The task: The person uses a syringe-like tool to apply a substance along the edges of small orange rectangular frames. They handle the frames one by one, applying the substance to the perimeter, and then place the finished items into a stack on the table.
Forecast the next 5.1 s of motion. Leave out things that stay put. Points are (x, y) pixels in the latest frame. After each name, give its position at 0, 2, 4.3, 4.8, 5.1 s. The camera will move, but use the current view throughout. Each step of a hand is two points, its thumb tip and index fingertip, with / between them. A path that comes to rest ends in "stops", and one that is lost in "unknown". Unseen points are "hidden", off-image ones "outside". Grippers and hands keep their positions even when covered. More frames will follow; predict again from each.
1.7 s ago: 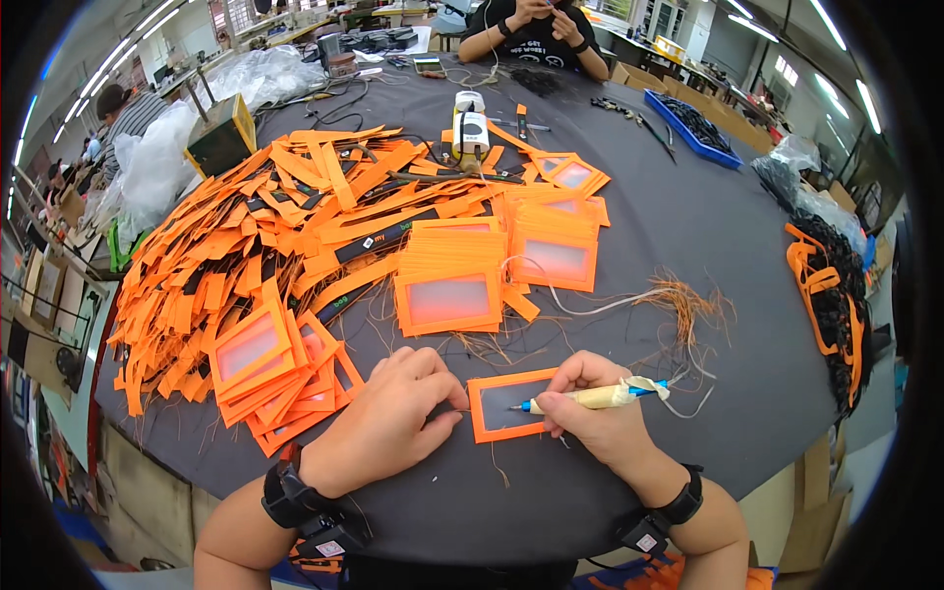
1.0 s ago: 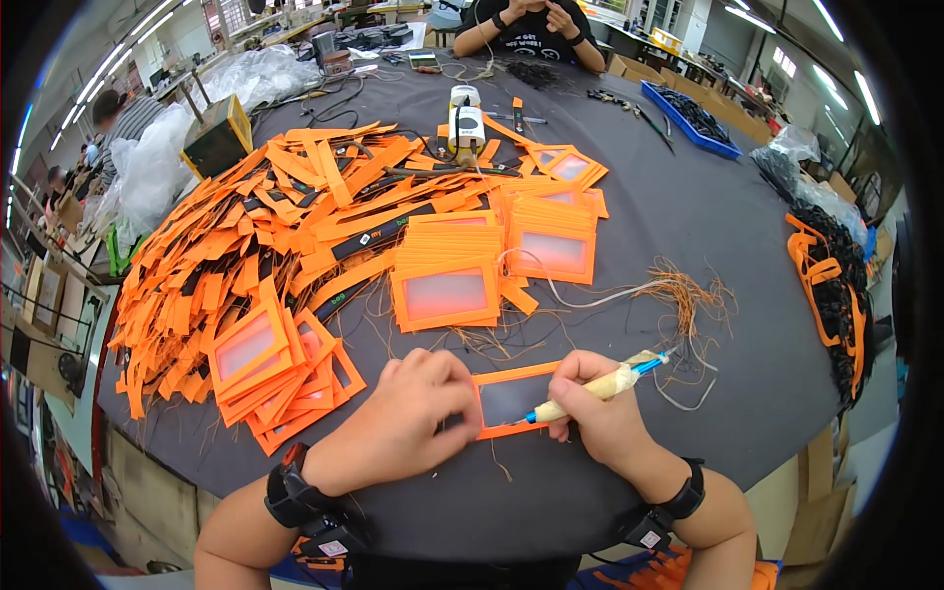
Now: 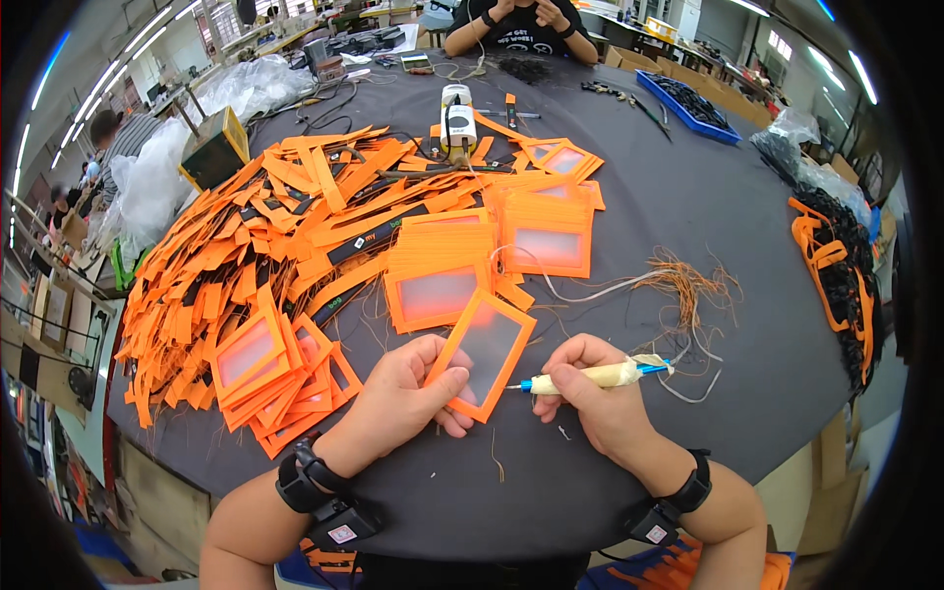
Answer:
pen-like tool with blue ends and cream tape: (593, 378) (582, 385) (586, 383) (589, 384) (579, 392)
right hand: (554, 367)/(551, 371) (546, 380)/(545, 379) (549, 375)/(547, 377) (554, 375)/(551, 375) (542, 387)/(540, 385)

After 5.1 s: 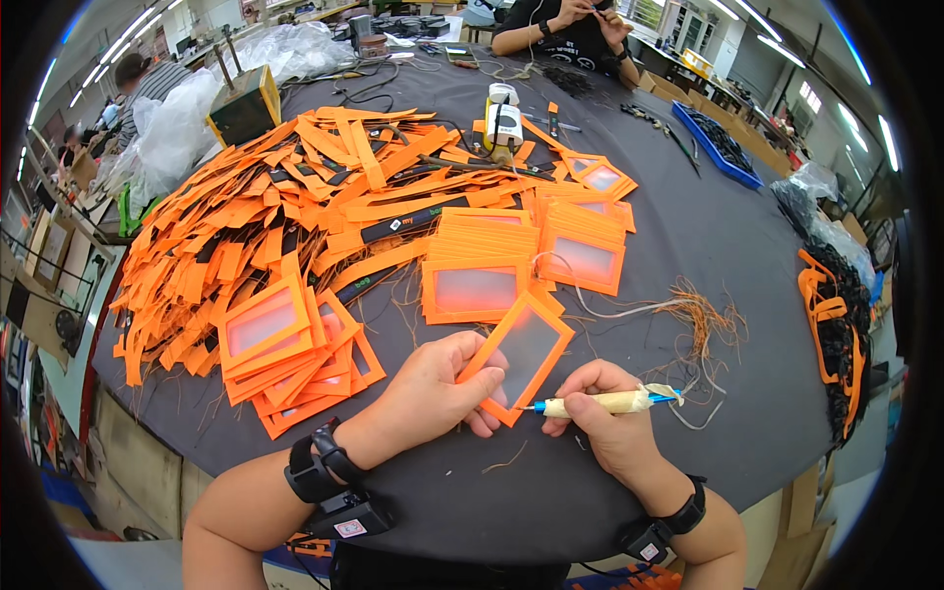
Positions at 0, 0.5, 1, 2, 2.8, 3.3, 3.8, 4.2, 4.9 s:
pen-like tool with blue ends and cream tape: (602, 404) (600, 406) (601, 404) (641, 393) (595, 430) (583, 433) stops
orange rectangular frame with clear window: (515, 357) (515, 358) (522, 364) (537, 378) (544, 389) stops
right hand: (568, 396)/(564, 393) (562, 402)/(559, 400) (563, 399)/(560, 399) (591, 375)/(604, 348) (545, 426)/(561, 389) (536, 430)/(546, 394) (531, 435)/(541, 397) stops

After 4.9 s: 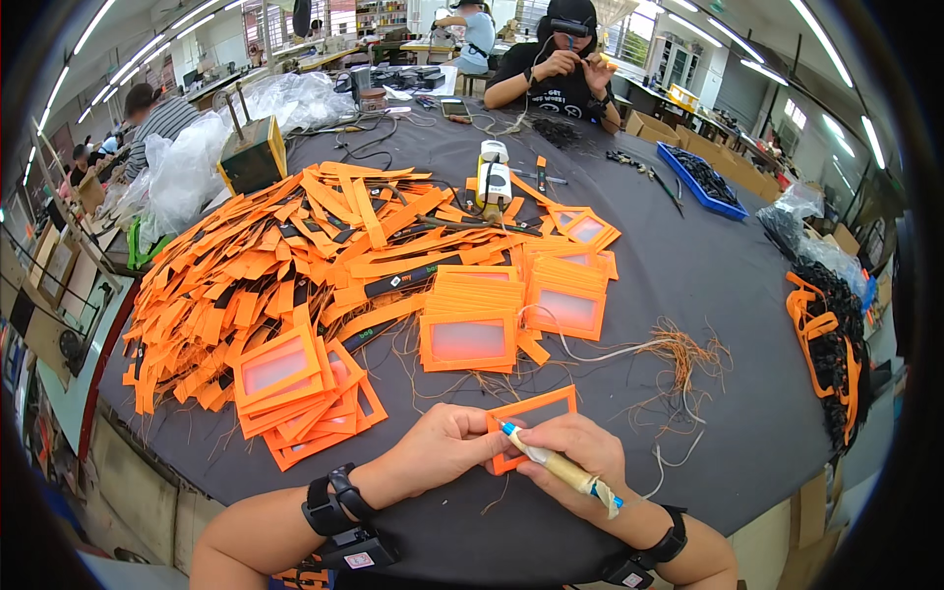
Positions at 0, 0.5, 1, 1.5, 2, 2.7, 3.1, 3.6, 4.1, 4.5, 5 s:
pen-like tool with blue ends and cream tape: (562, 468) (653, 397) (643, 397) (635, 400) (653, 402) (695, 383) (718, 387) (623, 415) (661, 399) (639, 408) (631, 430)
orange rectangular frame with clear window: (533, 429) (538, 401) (542, 399) (533, 401) (477, 380) (279, 368) stops
orange rectangular frame with clear window: (468, 341) (468, 341) (468, 341) (468, 341) (468, 341) (467, 337) (519, 402) (522, 469) (519, 459) (509, 443) (507, 450)
left hand: (509, 438)/(519, 441) (492, 424)/(517, 403) (476, 408)/(487, 354) (481, 405)/(495, 397) (399, 377)/(403, 364) (434, 364)/(435, 316) (466, 417)/(482, 399) (490, 502)/(498, 466) (507, 463)/(494, 427) (494, 436)/(499, 421) (498, 445)/(506, 425)
right hand: (520, 469)/(524, 435) (636, 376)/(624, 360) (599, 394)/(619, 362) (602, 391)/(614, 365) (625, 385)/(633, 364) (679, 360)/(674, 340) (713, 363)/(693, 333) (596, 401)/(582, 385) (644, 380)/(621, 356) (614, 390)/(597, 391) (583, 410)/(582, 400)

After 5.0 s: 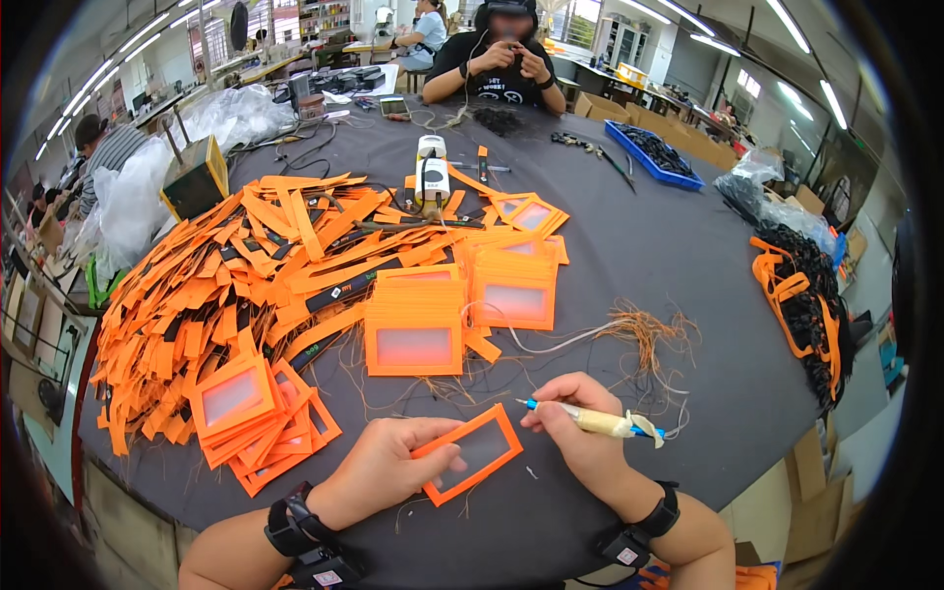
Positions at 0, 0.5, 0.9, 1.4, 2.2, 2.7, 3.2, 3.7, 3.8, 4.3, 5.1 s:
pen-like tool with blue ends and cream tape: (594, 422) (583, 429) (583, 429) (581, 427) (598, 425) (592, 431) (602, 421) (547, 464) stops
orange rectangular frame with clear window: (468, 454) (467, 455) (467, 456) (467, 455) (468, 451) (474, 457) (499, 423) (503, 436) stops
left hand: (457, 451)/(465, 428) (457, 454)/(470, 426) (458, 455)/(471, 425) (459, 457)/(472, 426) (457, 449)/(469, 424) (463, 451)/(473, 429) (460, 436)/(475, 427) (471, 447)/(486, 439) stops
right hand: (540, 407)/(538, 396) (529, 415)/(528, 408) (528, 417)/(527, 410) (520, 418)/(525, 410) (541, 411)/(541, 403) (536, 409)/(536, 393) (561, 388)/(567, 366) (490, 458)/(502, 431) stops

